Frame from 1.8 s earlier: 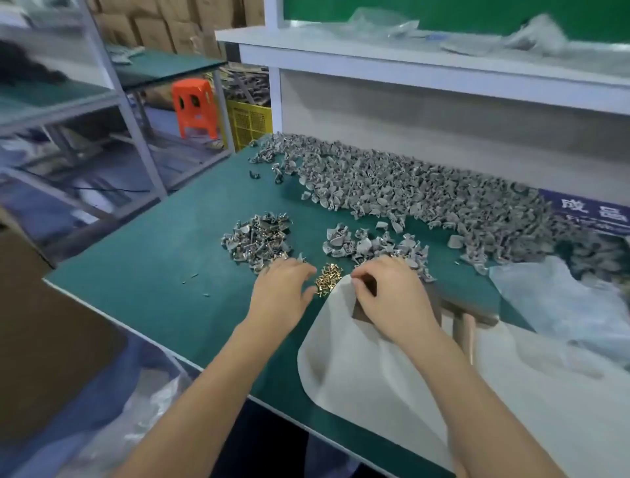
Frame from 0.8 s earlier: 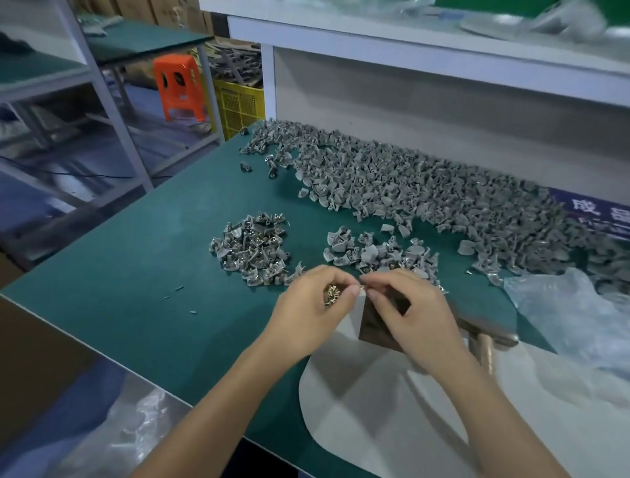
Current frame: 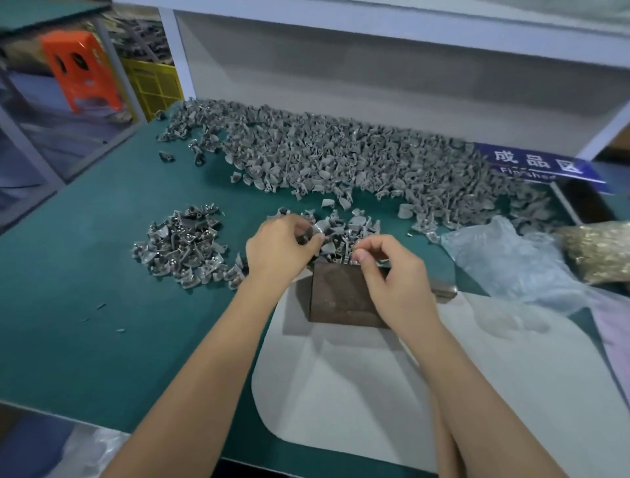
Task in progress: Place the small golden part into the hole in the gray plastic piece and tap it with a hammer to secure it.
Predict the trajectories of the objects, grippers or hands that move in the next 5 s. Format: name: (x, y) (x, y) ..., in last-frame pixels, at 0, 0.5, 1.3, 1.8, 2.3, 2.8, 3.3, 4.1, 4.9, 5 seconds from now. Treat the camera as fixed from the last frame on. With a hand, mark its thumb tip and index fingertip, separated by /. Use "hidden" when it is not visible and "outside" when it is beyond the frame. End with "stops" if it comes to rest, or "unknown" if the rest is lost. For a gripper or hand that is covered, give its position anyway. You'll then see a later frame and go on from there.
small gray plastic piece: (320, 229) (317, 241) (333, 243) (355, 247) (348, 245) (352, 247) (353, 249) (353, 253) (350, 261) (348, 263)
left hand: (321, 230)/(309, 225) (324, 236)/(318, 230) (325, 227)/(340, 236) (349, 250)/(354, 246) (346, 245)/(354, 234) (345, 244)/(356, 231) (347, 251)/(354, 235) (346, 255)/(350, 243) (345, 259)/(350, 249) (347, 261)/(353, 252)
right hand: (361, 253)/(357, 250) (365, 261)/(358, 250) (372, 246)/(372, 257) (371, 247)/(366, 244) (369, 246)/(365, 244) (370, 246)/(366, 246) (365, 251)/(363, 250) (365, 253)/(362, 255) (359, 261)/(356, 262) (358, 261)/(353, 260)

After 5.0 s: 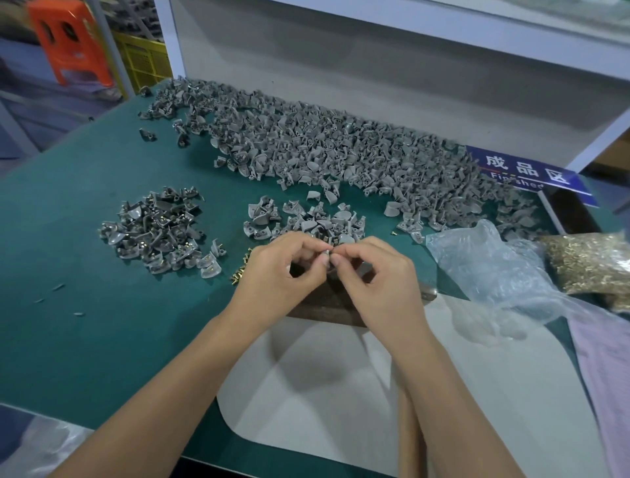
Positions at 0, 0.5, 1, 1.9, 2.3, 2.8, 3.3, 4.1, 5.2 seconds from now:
wooden-handled hammer: (406, 409) (404, 356) (391, 381) (280, 395) (276, 386) (266, 384) (259, 391) (269, 376) (293, 394)
small gray plastic piece: (326, 257) (331, 291) (327, 295) stops
small golden pin: (329, 254) (333, 284) stops
left hand: (324, 255)/(331, 246) (326, 288)/(323, 287) (327, 288)/(325, 287) (324, 289)/(320, 292) stops
right hand: (337, 256)/(332, 255) (382, 344)/(414, 345) (409, 341)/(384, 341) (368, 323)/(357, 286) (376, 317)/(361, 279) (373, 320)/(359, 282) (373, 322)/(358, 282) (369, 322)/(355, 285) (375, 327)/(360, 287)

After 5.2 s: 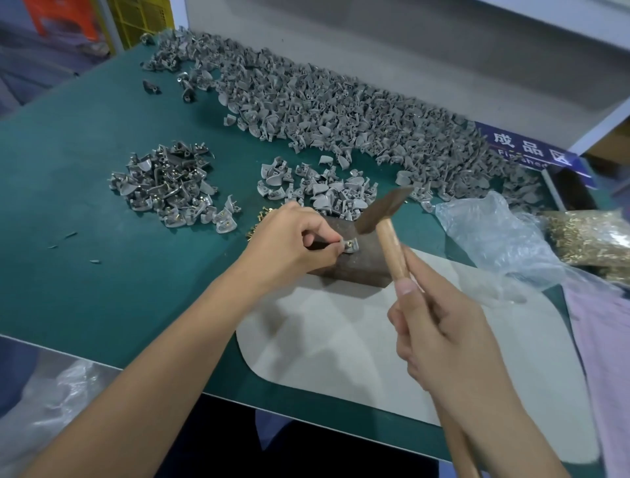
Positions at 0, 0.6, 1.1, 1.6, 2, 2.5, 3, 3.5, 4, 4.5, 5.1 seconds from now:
wooden-handled hammer: (400, 272) (399, 272) (421, 278) (403, 372) stops
small gray plastic piece: (350, 246) (351, 246) (326, 230) (237, 219) (233, 212) (227, 202) stops
small golden pin: (350, 244) (351, 244) (326, 228) (239, 217) hidden hidden hidden hidden hidden hidden hidden
small golden pin: hidden hidden hidden hidden hidden hidden hidden hidden hidden (313, 210) (338, 209)
left hand: (345, 244)/(340, 247) (344, 245)/(341, 247) (317, 232)/(313, 234) (232, 226)/(227, 222) (232, 217)/(237, 204) (254, 224)/(257, 222) (237, 226)/(245, 218) (215, 282)/(221, 285) (228, 274)/(239, 270) (308, 214)/(311, 207) (288, 183)/(294, 180)
right hand: (400, 276)/(389, 237) (398, 279)/(388, 238) (423, 287)/(420, 252) (395, 235)/(390, 230) (334, 219)/(328, 222) (331, 226)/(323, 224) (333, 224)/(323, 223) (333, 223)/(323, 225) (334, 223)/(322, 223) (325, 227)/(321, 210) (344, 212)/(341, 212)

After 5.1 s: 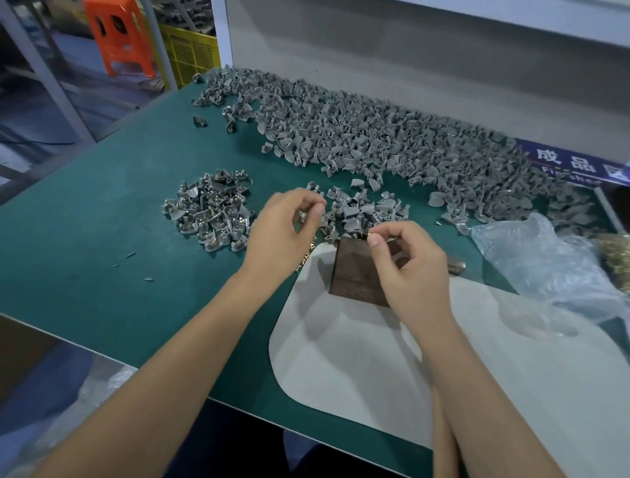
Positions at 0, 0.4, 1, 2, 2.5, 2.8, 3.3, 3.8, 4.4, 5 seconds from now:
small gray plastic piece: hidden (328, 228) (355, 227) (354, 230) (357, 236) (360, 234) (357, 239) (357, 243) stops
left hand: (320, 208)/(326, 205) (325, 219)/(329, 214) (343, 224)/(348, 219) (342, 234)/(356, 217) (357, 238)/(356, 228) (354, 242)/(357, 226) (352, 243)/(357, 234) stops
right hand: (375, 237)/(371, 237) (372, 239)/(369, 239) (374, 234)/(372, 237) (373, 238)/(366, 233) (372, 237)/(367, 237) (376, 234)/(371, 228) (373, 239)/(368, 236) (375, 239)/(371, 241) (372, 245)/(368, 237) (370, 249)/(367, 245)

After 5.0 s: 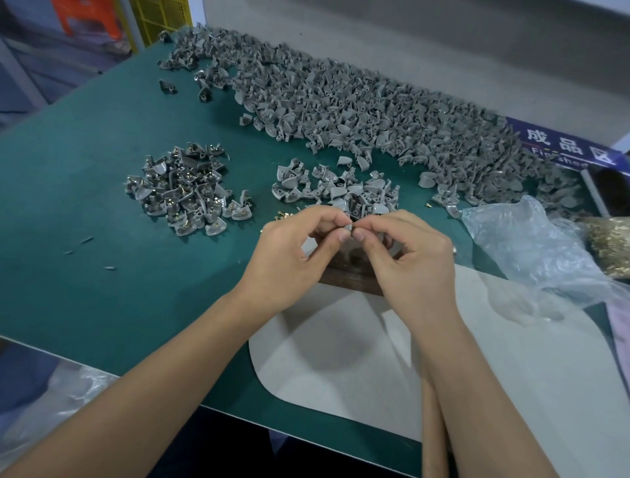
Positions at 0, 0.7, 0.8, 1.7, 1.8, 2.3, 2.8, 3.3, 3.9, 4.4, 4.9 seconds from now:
wooden-handled hammer: (429, 392) (429, 392) (429, 392) (415, 315) (404, 314) (395, 317) (397, 319) (401, 310) (396, 310) (390, 316) (388, 318)
small gray plastic piece: (348, 229) (356, 236) (352, 245) (352, 247) stops
small golden pin: (352, 228) (357, 234) (354, 242) (351, 244) (350, 243) (351, 243) (351, 244) (352, 244) (352, 246) hidden hidden
left hand: (342, 231)/(343, 222) (345, 233)/(344, 230) (343, 241)/(344, 239) (343, 246)/(340, 246) (342, 244)/(339, 245) (342, 244)/(340, 245) (340, 247)/(338, 250) (342, 247)/(342, 249) (342, 247)/(341, 250) (341, 248)/(341, 251) (338, 249)/(337, 254)
right hand: (359, 234)/(356, 229) (386, 224)/(378, 219) (420, 236)/(415, 238) (424, 310)/(388, 293) (407, 308)/(380, 290) (388, 304)/(372, 289) (399, 306)/(377, 293) (404, 302)/(381, 290) (399, 307)/(374, 295) (403, 310)/(375, 295) (394, 312)/(367, 309)

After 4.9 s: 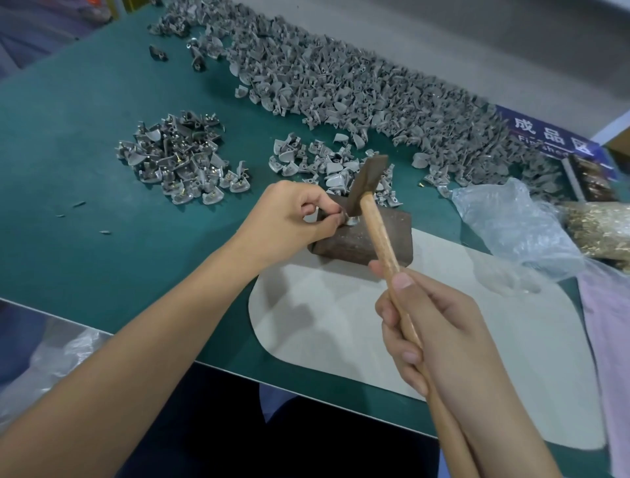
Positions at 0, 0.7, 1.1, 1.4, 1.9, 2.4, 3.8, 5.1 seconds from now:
wooden-handled hammer: (391, 270) (393, 270) (395, 267) (395, 269) (405, 267) (406, 265) (446, 272) (425, 261)
small gray plastic piece: (351, 220) (351, 221) (351, 220) (352, 221) (352, 219) (352, 219) (353, 220) (239, 171)
left hand: (335, 219)/(336, 223) (335, 218)/(337, 223) (336, 218)/(336, 221) (336, 219)/(335, 222) (338, 218)/(337, 222) (336, 219)/(336, 223) (345, 217)/(339, 220) (270, 222)/(262, 221)
right hand: (392, 272)/(366, 269) (392, 272)/(370, 263) (397, 269)/(373, 260) (390, 268)/(370, 262) (406, 269)/(380, 256) (411, 272)/(378, 268) (446, 280)/(432, 291) (331, 191)/(324, 194)

